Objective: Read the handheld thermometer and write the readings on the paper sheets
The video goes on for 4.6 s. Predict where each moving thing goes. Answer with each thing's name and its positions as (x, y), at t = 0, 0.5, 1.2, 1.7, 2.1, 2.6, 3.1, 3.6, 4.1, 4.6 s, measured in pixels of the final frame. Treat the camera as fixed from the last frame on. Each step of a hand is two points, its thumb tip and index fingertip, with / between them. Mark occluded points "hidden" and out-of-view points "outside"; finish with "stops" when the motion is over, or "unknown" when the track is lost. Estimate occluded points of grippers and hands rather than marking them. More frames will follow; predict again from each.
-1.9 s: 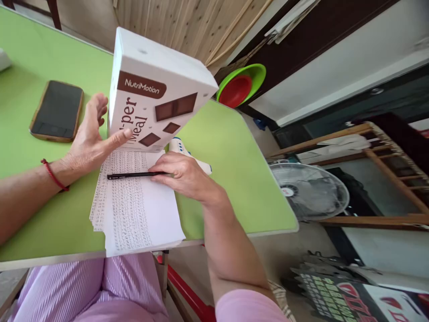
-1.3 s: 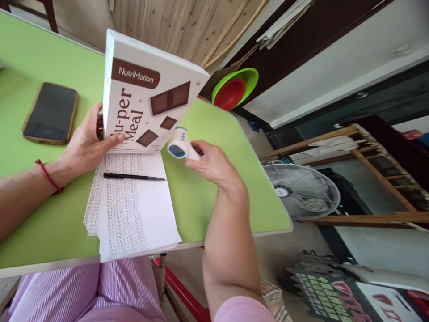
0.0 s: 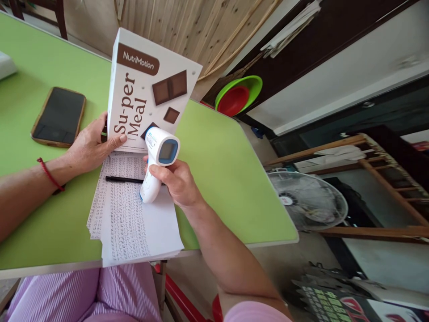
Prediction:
white NutriMotion Su-per Meal box: (149, 93) (150, 92) (149, 96) (150, 94) (150, 94) (150, 94) (152, 95) (151, 96) (155, 103) (154, 102)
white and blue handheld thermometer: (157, 159) (159, 160) (155, 164) (156, 162) (156, 163) (157, 163) (202, 155) (181, 159) (179, 164) (183, 163)
left hand: (133, 136)/(125, 125) (134, 138)/(126, 126) (133, 137)/(125, 131) (132, 138)/(126, 128) (134, 137)/(124, 131) (134, 138)/(124, 132) (135, 144)/(128, 122) (135, 145)/(127, 121) (133, 151)/(128, 122) (135, 159)/(125, 110)
right hand: (144, 166)/(146, 170) (145, 167)/(148, 175) (147, 169)/(143, 170) (144, 169)/(145, 174) (146, 168)/(145, 173) (147, 167)/(144, 172) (189, 171)/(192, 156) (178, 170)/(177, 157) (179, 172)/(177, 161) (158, 183)/(153, 182)

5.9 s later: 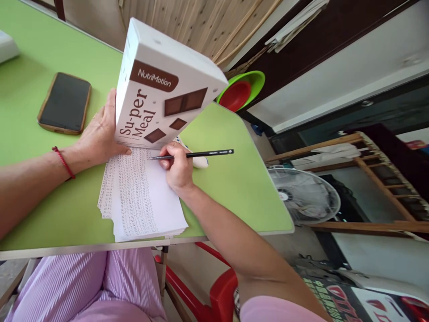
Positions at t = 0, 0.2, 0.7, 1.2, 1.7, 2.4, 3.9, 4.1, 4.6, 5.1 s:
left hand: (130, 154)/(126, 96) (127, 151)/(123, 95) (124, 145)/(126, 98) (136, 160)/(127, 98) (131, 159)/(126, 100) stops
right hand: (164, 145)/(163, 157) (161, 146)/(162, 151) (163, 156)/(165, 157) (160, 157)/(162, 158) (161, 156)/(164, 156) (160, 156)/(162, 158) (156, 158)/(159, 161) stops

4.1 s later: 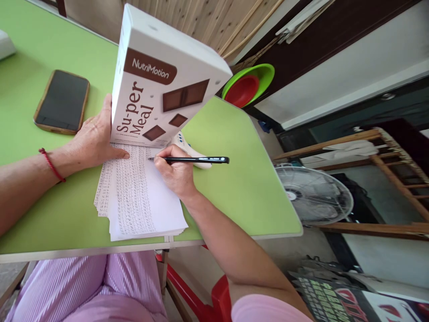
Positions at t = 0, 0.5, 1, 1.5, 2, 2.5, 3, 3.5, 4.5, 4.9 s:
black pen: (190, 159) (192, 158) (190, 159) (194, 158) (192, 158) (193, 157) (196, 156) (197, 156) (138, 183) (135, 179)
left hand: (132, 157)/(129, 95) (131, 156)/(129, 96) (130, 157)/(129, 97) (129, 156)/(129, 97) (129, 157)/(126, 99) (129, 156)/(126, 101) (126, 156)/(125, 99) (128, 155)/(124, 97) (127, 154)/(125, 101) (126, 140)/(124, 99)
right hand: (156, 158)/(159, 162) (157, 157)/(161, 161) (156, 157)/(160, 161) (160, 156)/(163, 160) (159, 157)/(162, 161) (160, 156)/(164, 160) (161, 156)/(166, 159) (162, 156)/(165, 159) (161, 169)/(150, 172) (178, 158)/(174, 146)

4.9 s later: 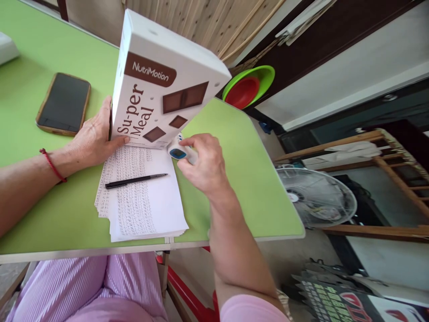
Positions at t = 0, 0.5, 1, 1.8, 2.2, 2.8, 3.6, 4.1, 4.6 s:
white NutriMotion Su-per Meal box: (160, 86) (159, 81) (157, 73) stops
white and blue handheld thermometer: (183, 150) (206, 128) (175, 152) (167, 149) (167, 148) stops
left hand: (127, 141)/(125, 101) (130, 131)/(122, 98) (137, 116)/(119, 107) (132, 114)/(123, 112) (131, 113)/(122, 112) (132, 114)/(124, 111) (135, 119)/(123, 111) (138, 124)/(125, 109) (136, 124)/(123, 109)
right hand: (179, 159)/(174, 147) (192, 145)/(195, 136) (163, 164)/(154, 153) (158, 156)/(150, 156) (158, 154)/(149, 155) (158, 154)/(149, 158) (158, 153)/(148, 152) stops

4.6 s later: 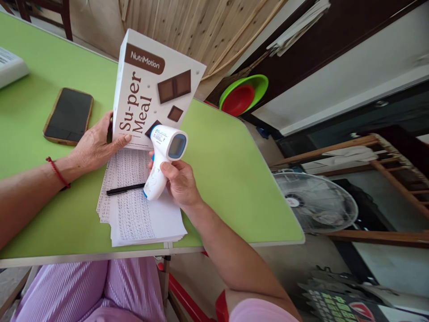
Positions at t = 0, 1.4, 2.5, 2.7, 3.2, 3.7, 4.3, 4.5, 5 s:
right hand: (156, 162)/(149, 160) (156, 162)/(145, 159) (159, 158)/(153, 166) (158, 158)/(153, 169) (156, 159)/(153, 168) stops

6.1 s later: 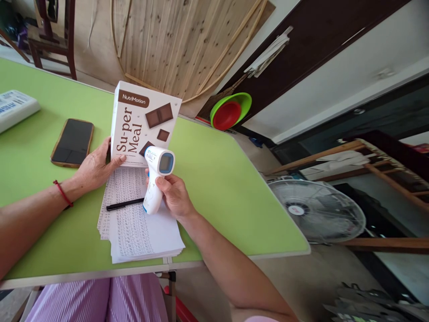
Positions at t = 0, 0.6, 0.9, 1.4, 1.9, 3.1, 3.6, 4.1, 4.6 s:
white NutriMotion Su-per Meal box: (143, 123) (142, 124) (142, 124) (143, 123) (144, 124) (144, 124) (146, 130) stops
white and blue handheld thermometer: (157, 174) (157, 174) (157, 174) (157, 174) (157, 175) (159, 174) (187, 168) (173, 171) (180, 176)
left hand: (128, 155)/(120, 145) (127, 154)/(121, 144) (127, 155)/(120, 144) (127, 155)/(121, 144) (126, 154)/(120, 143) (126, 155)/(119, 144) (124, 160)/(121, 145) (126, 165)/(121, 142) (124, 175)/(120, 139)
right hand: (153, 177)/(144, 178) (153, 177)/(146, 180) (153, 177)/(149, 184) (154, 177)/(150, 184) (153, 178)/(150, 185) (155, 178)/(148, 183) (186, 176)/(186, 176) (173, 181)/(174, 175) (146, 200)/(142, 200)

